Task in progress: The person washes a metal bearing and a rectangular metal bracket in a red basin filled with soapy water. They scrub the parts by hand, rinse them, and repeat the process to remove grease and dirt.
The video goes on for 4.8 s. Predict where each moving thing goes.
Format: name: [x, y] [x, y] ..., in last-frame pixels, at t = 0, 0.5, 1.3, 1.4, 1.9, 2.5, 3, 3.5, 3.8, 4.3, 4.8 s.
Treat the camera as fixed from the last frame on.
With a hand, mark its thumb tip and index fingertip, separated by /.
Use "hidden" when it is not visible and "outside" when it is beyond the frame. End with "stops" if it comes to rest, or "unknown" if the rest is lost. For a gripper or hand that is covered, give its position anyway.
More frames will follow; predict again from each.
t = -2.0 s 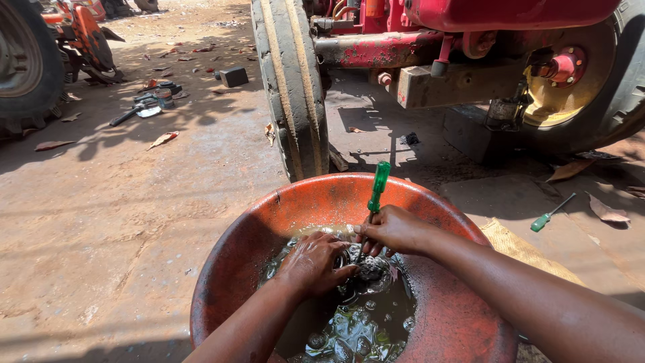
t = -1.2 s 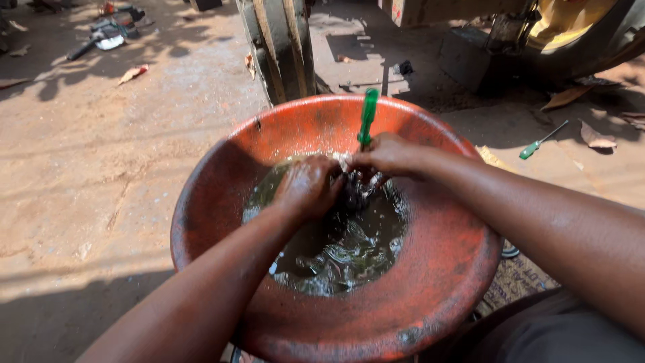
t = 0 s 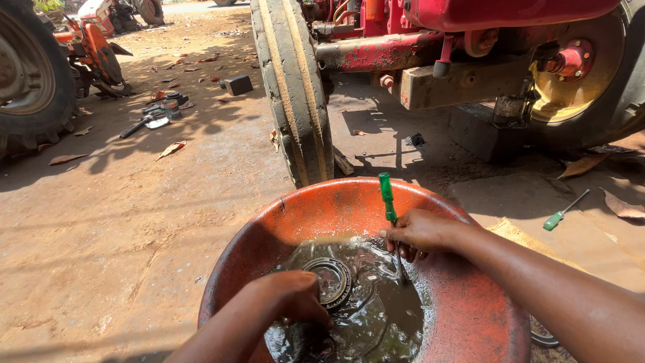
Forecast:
green-handled screwdriver: [392, 226] hidden hidden hidden hidden [396, 291] stops
metal roller bearing: [326, 282] [328, 281] [339, 281] stops
left hand: [330, 322]/[300, 323] [310, 254]/[297, 252] [320, 270]/[319, 268] [321, 272]/[320, 264] [322, 266]/[317, 266] [322, 271]/[314, 265] [322, 272]/[317, 263] [324, 269]/[317, 259] [325, 273]/[317, 263] [321, 273]/[315, 267] [325, 276]/[317, 269]
right hand: [383, 232]/[396, 251] [339, 275]/[348, 269] [337, 249]/[337, 240] [341, 254]/[341, 247] [341, 255]/[339, 248] [350, 264]/[354, 260] [355, 265]/[360, 262] [360, 276]/[351, 264] [353, 269]/[357, 262] [347, 270]/[354, 268] [351, 264]/[357, 260]

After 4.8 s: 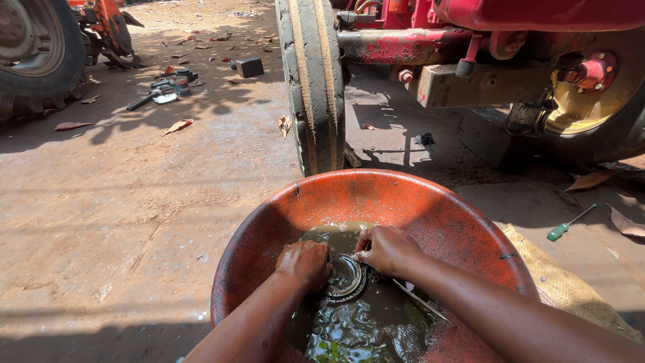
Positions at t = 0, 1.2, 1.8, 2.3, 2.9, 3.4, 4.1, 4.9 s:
left hand: [328, 269]/[320, 260] [323, 263]/[318, 260] [334, 270]/[319, 265] [325, 267]/[318, 263] [320, 266]/[314, 263] [326, 263]/[316, 265] [320, 258]/[319, 261] [340, 255]/[340, 239]
right hand: [356, 258]/[361, 255] [347, 250]/[348, 245] [348, 259]/[350, 252] [351, 256]/[346, 252] [359, 263]/[358, 258] [366, 266]/[367, 262] [364, 251]/[366, 250] [377, 254]/[379, 252]

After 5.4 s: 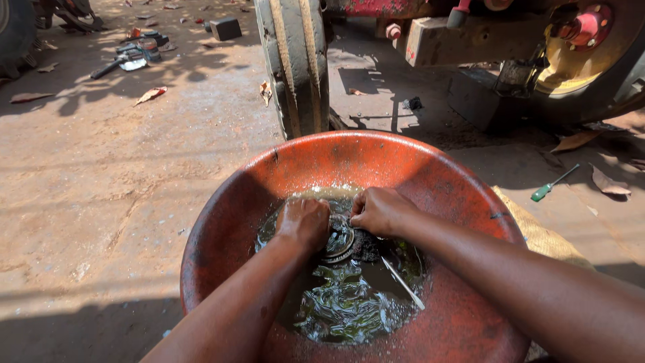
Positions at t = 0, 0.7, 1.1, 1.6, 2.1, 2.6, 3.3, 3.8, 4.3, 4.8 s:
dark greasy scrubbing rag: [369, 248] [369, 251] [365, 244] [371, 246] [371, 245] [369, 246] [369, 245] [370, 247] [355, 244] [357, 247]
left hand: [321, 220]/[319, 218] [325, 224]/[316, 227] [326, 214]/[320, 216] [323, 228]/[319, 227] [322, 230]/[318, 225] [322, 229]/[316, 226] [318, 227]/[315, 225] [319, 229]/[313, 225] [311, 234]/[304, 222] [312, 227]/[308, 221]
right hand: [356, 225]/[359, 222] [366, 227]/[360, 223] [354, 221]/[359, 218] [350, 221]/[353, 218] [350, 216]/[355, 212] [344, 217]/[341, 216] [350, 219]/[354, 217] [344, 225]/[340, 218] [342, 224]/[340, 217] [348, 225]/[350, 226]

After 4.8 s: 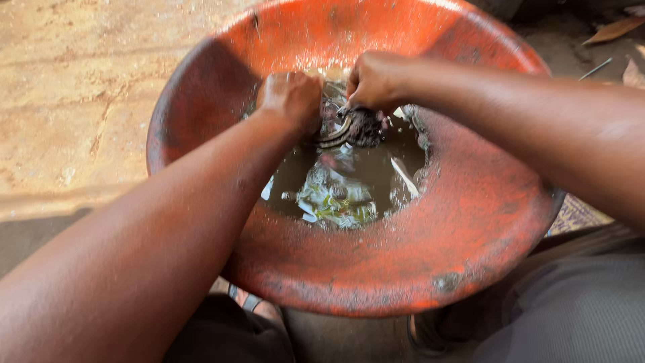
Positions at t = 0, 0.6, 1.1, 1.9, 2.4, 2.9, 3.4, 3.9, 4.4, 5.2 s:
metal roller bearing: [332, 123] [334, 119] [340, 125] [340, 127] [335, 117] [349, 113] [338, 92] [337, 68] [339, 101] [335, 110]
dark greasy scrubbing rag: [364, 128] [370, 117] [372, 112] [376, 124] [368, 134] [417, 109] [392, 86] [354, 12] [388, 50] [358, 32]
left hand: [313, 107]/[308, 102] [317, 102]/[313, 99] [320, 106]/[318, 107] [316, 105]/[313, 104] [321, 106]/[307, 104] [361, 117]/[335, 122] [330, 67]/[323, 98] [320, 14]/[339, 75] [328, 54]/[337, 88] [323, 69]/[335, 93]
right hand: [354, 102]/[357, 104] [358, 98]/[350, 86] [348, 99]/[347, 95] [361, 112]/[363, 111] [355, 128]/[356, 134] [408, 103]/[409, 93] [402, 117]/[391, 99] [344, 47]/[354, 30] [379, 82]/[381, 70] [347, 77]/[349, 57]

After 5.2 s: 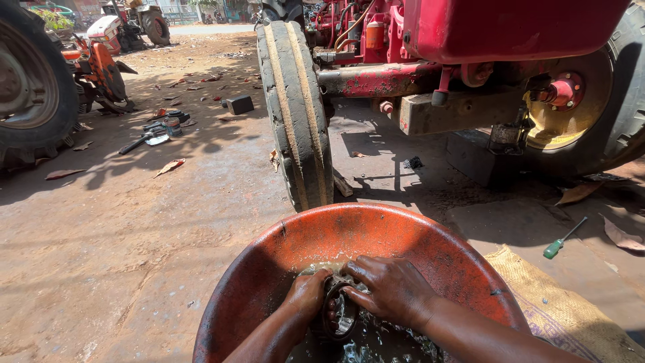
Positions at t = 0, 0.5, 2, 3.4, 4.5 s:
metal roller bearing: [338, 310] [337, 308] [335, 310] [348, 264] [345, 262]
dark greasy scrubbing rag: [351, 284] [370, 293] [388, 305] [373, 360] [373, 360]
left hand: [326, 271]/[337, 293] [331, 268]/[335, 295] [337, 270]/[329, 299] [319, 226]/[330, 269] [318, 226]/[335, 256]
right hand: [346, 292]/[347, 272] [364, 287]/[367, 282] [379, 287]/[379, 288] [352, 223]/[344, 224] [355, 239]/[353, 242]

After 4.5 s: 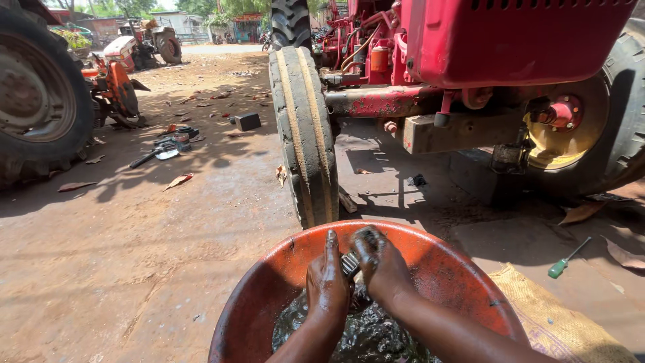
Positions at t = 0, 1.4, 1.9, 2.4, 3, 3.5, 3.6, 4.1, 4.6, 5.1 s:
metal roller bearing: [352, 266] hidden hidden [380, 256] [373, 248] [332, 282] [334, 282] [330, 274] [365, 189] [342, 281]
rectangular metal bracket with holes: hidden outside outside outside [303, 260] [317, 285] [315, 285] [319, 278] [329, 286] [330, 287]
left hand: [326, 231]/[342, 261] outside outside outside [297, 245]/[294, 250] [265, 271]/[336, 258] [272, 269]/[339, 259] [284, 258]/[351, 249] [284, 264]/[345, 258] [288, 261]/[350, 258]

